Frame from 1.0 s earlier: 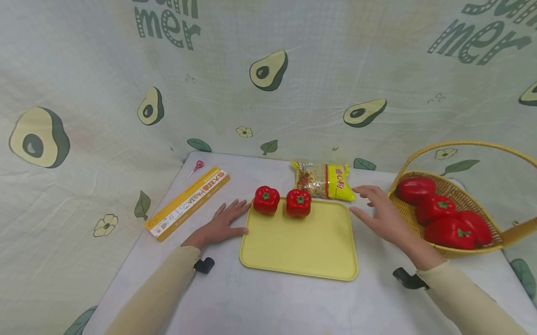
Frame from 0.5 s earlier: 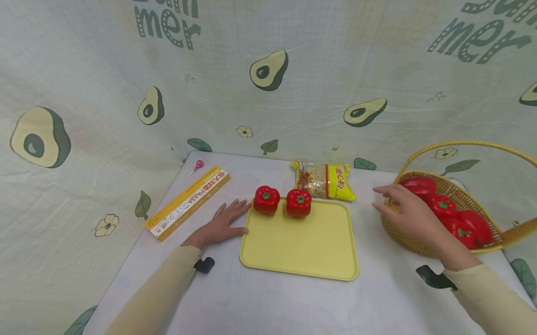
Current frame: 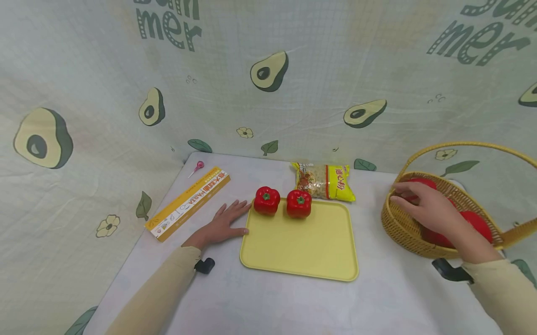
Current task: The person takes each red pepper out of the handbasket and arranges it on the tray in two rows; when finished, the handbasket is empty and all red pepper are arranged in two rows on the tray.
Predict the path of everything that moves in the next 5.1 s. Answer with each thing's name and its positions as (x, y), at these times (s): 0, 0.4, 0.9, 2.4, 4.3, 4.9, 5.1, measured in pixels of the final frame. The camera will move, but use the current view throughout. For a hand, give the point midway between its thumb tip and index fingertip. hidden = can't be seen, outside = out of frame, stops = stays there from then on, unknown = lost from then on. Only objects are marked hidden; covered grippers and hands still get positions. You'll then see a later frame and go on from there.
red bell pepper: (434, 210) (434, 210) (434, 210) (416, 210) (409, 201) (413, 199) (414, 200)
right hand: (397, 196) (414, 189) (429, 189) (414, 204) (410, 196) (414, 190) (415, 190)

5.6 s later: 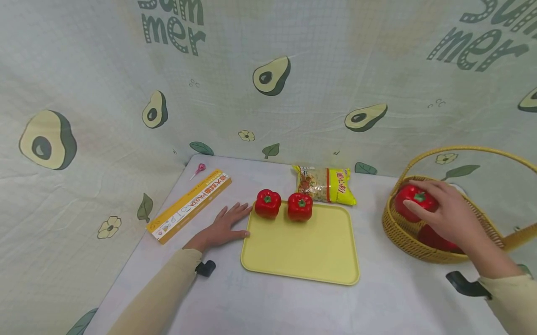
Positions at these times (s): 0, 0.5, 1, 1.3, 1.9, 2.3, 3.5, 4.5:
red bell pepper: (415, 203) (408, 206) (390, 212) (378, 218) (360, 219) (352, 217) (336, 212) (337, 212)
right hand: (413, 195) (406, 199) (388, 209) (375, 215) (358, 216) (350, 214) (334, 207) (335, 204)

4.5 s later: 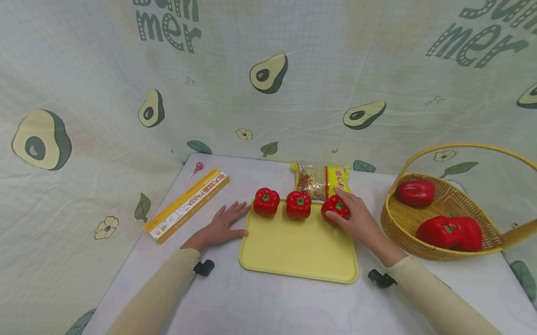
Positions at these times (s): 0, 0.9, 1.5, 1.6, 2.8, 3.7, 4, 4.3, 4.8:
right hand: (333, 203) (340, 203) (349, 207) (350, 207) (383, 211) (430, 213) (443, 217) (452, 222) (448, 226)

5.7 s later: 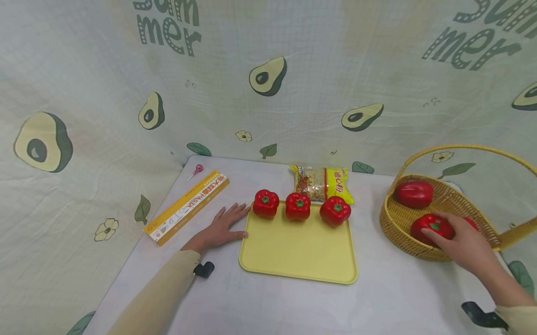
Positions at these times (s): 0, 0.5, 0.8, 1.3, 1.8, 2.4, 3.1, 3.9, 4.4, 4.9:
red bell pepper: (432, 229) (435, 228) (437, 225) (435, 222) (429, 221) (413, 226) (382, 233) (351, 236) (336, 236) (320, 236)
right hand: (437, 225) (441, 221) (442, 217) (440, 213) (434, 214) (415, 220) (382, 231) (349, 235) (332, 236) (316, 237)

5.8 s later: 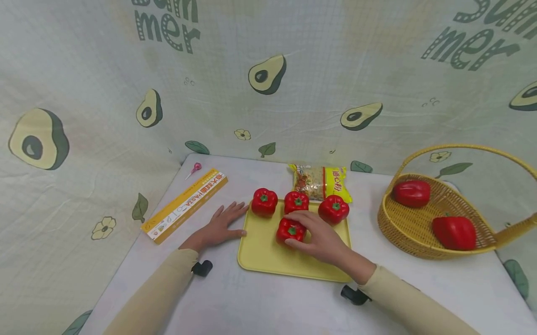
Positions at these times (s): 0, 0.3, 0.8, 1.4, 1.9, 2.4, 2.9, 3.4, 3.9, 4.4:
red bell pepper: (291, 232) (283, 230) (270, 229) (262, 230) stops
right hand: (287, 233) (277, 232) (265, 230) (256, 232) (256, 232) (259, 232) (268, 234) (280, 238) (294, 238) (309, 235)

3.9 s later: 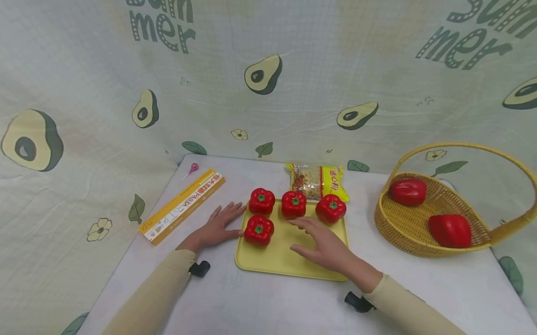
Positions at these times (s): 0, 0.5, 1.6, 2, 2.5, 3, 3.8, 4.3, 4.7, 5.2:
right hand: (291, 238) (306, 234) (357, 213) (379, 206) (399, 197) (412, 187) (417, 182) (419, 187) stops

